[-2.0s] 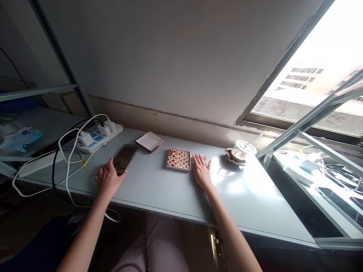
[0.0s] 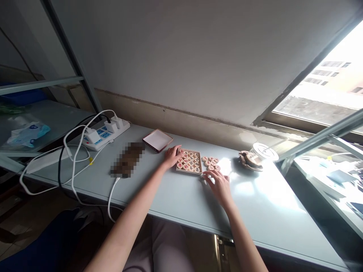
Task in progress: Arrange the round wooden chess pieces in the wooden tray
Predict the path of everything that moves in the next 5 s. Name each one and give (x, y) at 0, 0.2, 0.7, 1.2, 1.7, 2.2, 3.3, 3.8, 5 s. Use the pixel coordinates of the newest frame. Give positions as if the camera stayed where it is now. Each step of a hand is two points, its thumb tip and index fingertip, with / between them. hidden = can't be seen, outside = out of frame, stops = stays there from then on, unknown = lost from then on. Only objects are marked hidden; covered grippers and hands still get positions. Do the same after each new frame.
round wooden chess piece with red character: hidden hidden hidden (197, 155) (211, 176) hidden hidden hidden hidden
round wooden chess piece with red character: hidden hidden hidden hidden hidden (185, 157) (204, 179) (208, 174) hidden
left hand: (182, 153)/(181, 147) (176, 149)/(179, 145) (176, 150)/(179, 149) (181, 154)/(180, 147) (176, 151)/(179, 147) stops
right hand: (205, 175)/(203, 174) (210, 176)/(205, 173) (205, 164)/(201, 161) (194, 157)/(196, 157) (212, 178)/(213, 173) (190, 158)/(183, 154) (204, 179)/(206, 177) (205, 174)/(203, 169) (206, 174)/(206, 161)

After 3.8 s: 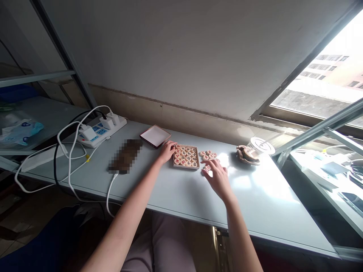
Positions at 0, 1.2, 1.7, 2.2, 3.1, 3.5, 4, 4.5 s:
cluster of round wooden chess pieces: (209, 156) (211, 158) (216, 159) (224, 160) (222, 162) stops
right hand: (203, 168)/(201, 163) (204, 168)/(204, 156) (200, 157)/(198, 149) (212, 156)/(210, 150) (184, 148)/(182, 147) (210, 155)/(207, 155) (181, 156)/(175, 150) (183, 154)/(180, 150)

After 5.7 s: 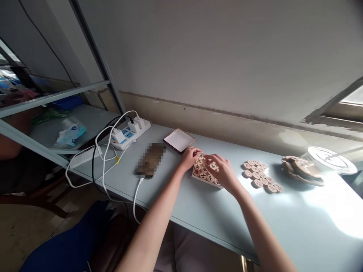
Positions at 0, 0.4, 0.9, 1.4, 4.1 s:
round wooden chess piece with red character: (206, 161) (235, 178) (237, 170) stops
round wooden chess piece with red character: (196, 172) (196, 172) (197, 174) (215, 171) hidden
right hand: (207, 165)/(204, 160) (237, 181)/(236, 176) (199, 175)/(194, 172) (215, 172)/(211, 168) unknown

